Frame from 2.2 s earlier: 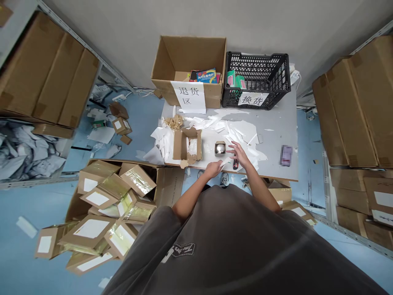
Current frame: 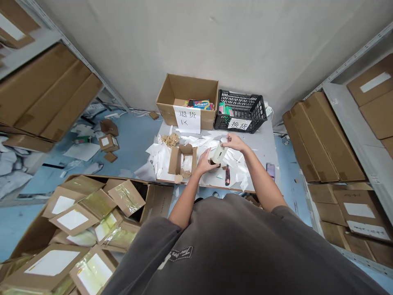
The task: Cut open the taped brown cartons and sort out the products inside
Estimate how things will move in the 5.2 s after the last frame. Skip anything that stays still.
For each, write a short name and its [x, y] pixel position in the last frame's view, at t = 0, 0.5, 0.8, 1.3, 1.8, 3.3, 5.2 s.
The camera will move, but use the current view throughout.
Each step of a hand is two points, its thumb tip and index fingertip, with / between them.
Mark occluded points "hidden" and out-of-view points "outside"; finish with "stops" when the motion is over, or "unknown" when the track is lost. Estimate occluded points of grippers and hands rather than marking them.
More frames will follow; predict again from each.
white insulated bottle: [219, 153] [217, 137] [223, 138] [221, 138] [223, 139] [220, 140] [214, 155]
left hand: [218, 166]/[211, 147] [220, 152]/[212, 137] [225, 155]/[213, 134] [224, 156]/[211, 134] [226, 161]/[213, 133] [224, 160]/[212, 129] [216, 159]/[215, 149]
right hand: [221, 145]/[226, 139] [220, 149]/[217, 137] [221, 150]/[221, 134] [216, 153]/[223, 133] [218, 152]/[226, 132] [220, 153]/[224, 133] [218, 164]/[220, 162]

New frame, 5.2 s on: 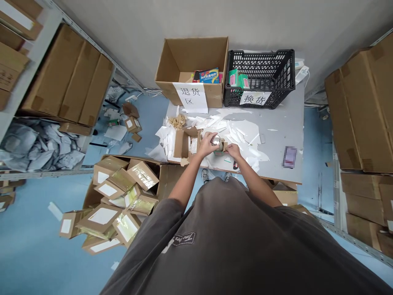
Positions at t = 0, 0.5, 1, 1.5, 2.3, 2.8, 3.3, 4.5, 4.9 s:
white insulated bottle: [216, 141] [218, 149] hidden hidden hidden hidden hidden hidden hidden
green and white product box: [220, 147] [219, 149] [219, 149] [220, 148] [219, 149] [220, 149] [219, 148] [245, 68] [252, 80]
left hand: [218, 145]/[218, 134] [218, 148]/[214, 143] [218, 151]/[218, 143] [219, 141]/[219, 143] [215, 153]/[217, 148] [216, 155]/[217, 145] [219, 152]/[214, 143] [245, 58]/[239, 56] [222, 81]/[220, 73]

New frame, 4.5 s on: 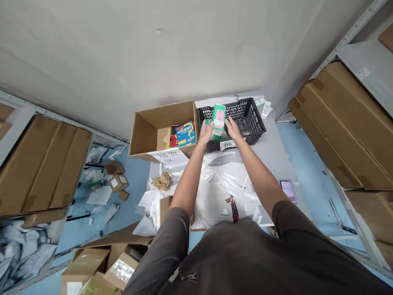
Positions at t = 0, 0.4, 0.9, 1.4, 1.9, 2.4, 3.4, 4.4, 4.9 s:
green and white product box: [219, 119] [228, 128] [233, 127] stops
open brown carton: [167, 209] [167, 209] [180, 218] [185, 214] [312, 266] outside hidden hidden hidden
left hand: [214, 123]/[208, 119] [198, 145]/[195, 138] [178, 226]/[180, 216] [181, 237]/[186, 234] [287, 282]/[294, 284] outside outside outside outside
right hand: [223, 119]/[224, 117] [219, 135]/[219, 124] [182, 230]/[177, 215] [195, 232]/[194, 231] outside outside outside outside outside

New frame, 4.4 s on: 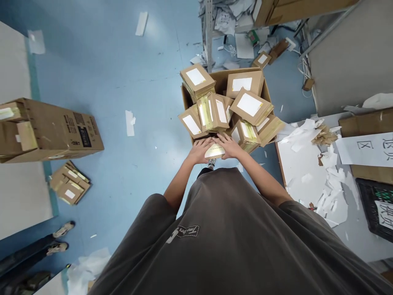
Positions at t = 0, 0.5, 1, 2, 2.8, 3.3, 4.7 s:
taped brown carton: [214, 150] [244, 141] [344, 177] [325, 178] [328, 175] [338, 178] [328, 174]
left hand: [206, 161]/[214, 143] [227, 153]/[240, 132] [312, 174]/[344, 164] [302, 173]/[318, 167] [313, 165]/[329, 162] [313, 182]/[321, 172] [322, 171]/[328, 164]
right hand: [220, 160]/[212, 138] [241, 156]/[244, 129] [310, 183]/[341, 166] [304, 185]/[321, 179] [298, 180]/[316, 178] [308, 184]/[320, 178] [330, 177]/[336, 178]

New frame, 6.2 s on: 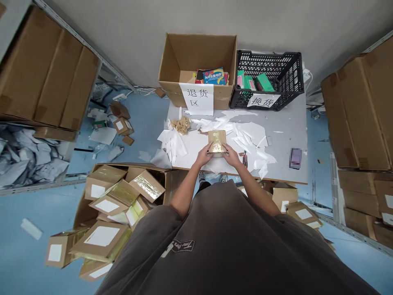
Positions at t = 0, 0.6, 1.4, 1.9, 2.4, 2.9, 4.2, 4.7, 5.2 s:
taped brown carton: [217, 143] [221, 149] [223, 148] [222, 146] [225, 147] [219, 147] [213, 150] stops
red and black utility knife: [244, 159] [244, 159] [236, 139] [222, 143] [234, 162] [237, 150] [232, 159] [233, 155] [255, 152]
left hand: [214, 154]/[212, 141] [218, 156]/[214, 138] [221, 160]/[214, 138] [223, 158]/[216, 139] [223, 159]/[215, 139] [220, 161]/[226, 154] [220, 151]/[220, 141] [222, 151]/[220, 143] [220, 149]/[219, 144]
right hand: [223, 155]/[221, 142] [226, 149]/[227, 138] [234, 142]/[235, 140] [222, 148]/[224, 142] [236, 168]/[237, 166] [229, 154]/[236, 150] [231, 159]/[230, 159] [232, 156]/[235, 153] [253, 152]/[255, 154]

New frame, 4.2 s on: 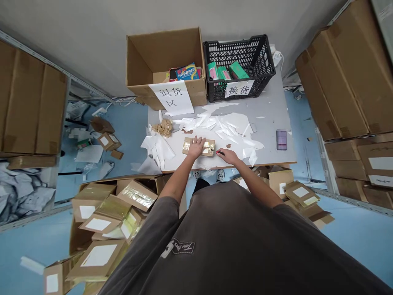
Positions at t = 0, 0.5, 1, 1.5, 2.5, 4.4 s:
red and black utility knife: [219, 153] [219, 149] [240, 142] [217, 144] [216, 142] hidden
left hand: [206, 147]/[205, 138] [208, 147]/[205, 140] [206, 145]/[204, 141] [202, 145]/[199, 140] [199, 154]/[203, 146] [201, 149]/[198, 136]
right hand: [218, 153]/[218, 153] [219, 150]/[221, 147] [237, 143]/[241, 144] [209, 146]/[217, 144] [209, 148]/[216, 141] unknown

